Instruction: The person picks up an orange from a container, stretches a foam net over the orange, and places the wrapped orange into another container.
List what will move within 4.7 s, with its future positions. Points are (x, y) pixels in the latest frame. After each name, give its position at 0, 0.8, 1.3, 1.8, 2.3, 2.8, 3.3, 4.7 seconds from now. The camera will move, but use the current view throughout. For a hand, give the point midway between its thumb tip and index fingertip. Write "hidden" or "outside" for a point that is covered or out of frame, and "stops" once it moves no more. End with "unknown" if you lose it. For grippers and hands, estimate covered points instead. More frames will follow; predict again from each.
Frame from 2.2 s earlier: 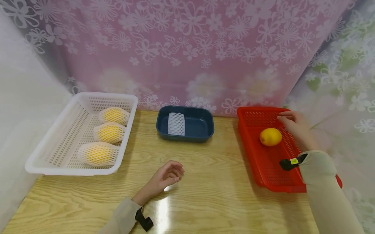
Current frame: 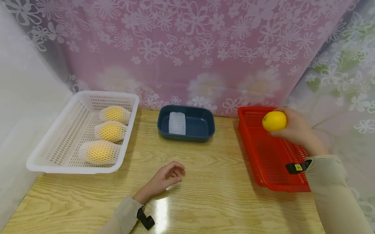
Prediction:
orange: (274, 122) (207, 152) (187, 165) (183, 169) (184, 169) (184, 171) stops
right hand: (274, 123) (206, 153) (188, 163) (184, 167) (186, 168) (186, 169) (193, 159) (184, 129)

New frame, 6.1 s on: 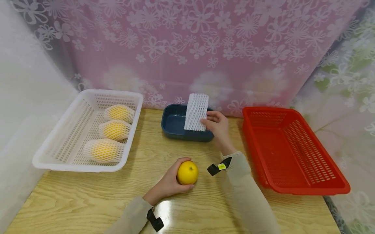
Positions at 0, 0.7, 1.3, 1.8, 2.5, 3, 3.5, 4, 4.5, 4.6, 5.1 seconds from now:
white foam net sleeve: (196, 112) (202, 140) (187, 168) (195, 182) (191, 183) (201, 190) (193, 177) (189, 172) (188, 168) (187, 168) (186, 171)
left hand: (196, 172) (195, 170) (187, 155) (193, 161) (193, 166) (198, 172) (186, 162) (184, 155) (183, 156) (183, 156) (183, 161)
right hand: (206, 117) (211, 149) (202, 171) (195, 173) (199, 175) (208, 163) (199, 166) (201, 162) (202, 156) (202, 156) (201, 161)

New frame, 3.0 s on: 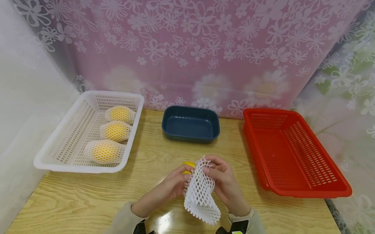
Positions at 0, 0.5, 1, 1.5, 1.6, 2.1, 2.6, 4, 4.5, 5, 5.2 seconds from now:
orange: (187, 174) (187, 174) (187, 174) (187, 174) (187, 174) (188, 174) (189, 174) (189, 174) (183, 167) stops
white foam net sleeve: (201, 192) (194, 179) (189, 174) (188, 170) (187, 170) (187, 173) (188, 173) (189, 175) (183, 169) stops
left hand: (198, 174) (186, 164) (184, 157) (183, 157) (183, 158) (184, 162) (183, 163) (192, 174) (189, 165) (186, 162) (184, 163)
right hand: (208, 165) (199, 168) (202, 164) (203, 157) (202, 158) (201, 163) (201, 162) (203, 164) (198, 160) (193, 163) (193, 163)

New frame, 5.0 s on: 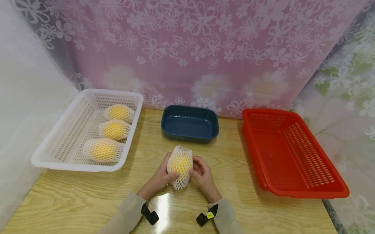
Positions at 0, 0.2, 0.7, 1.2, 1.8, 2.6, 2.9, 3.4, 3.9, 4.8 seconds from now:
orange: (180, 166) (180, 167) (181, 168) (180, 167) (181, 168) (178, 165) (163, 162) (101, 128) (81, 102) hidden
white foam net sleeve: (180, 168) (181, 168) (181, 169) (180, 168) (182, 167) (177, 166) (163, 163) (101, 128) (81, 102) hidden
left hand: (184, 161) (183, 163) (186, 165) (187, 164) (188, 165) (183, 161) (169, 156) (111, 125) (88, 101) unknown
right hand: (192, 162) (192, 163) (194, 161) (194, 160) (190, 164) (200, 157) (198, 157) (193, 162) (191, 163) unknown

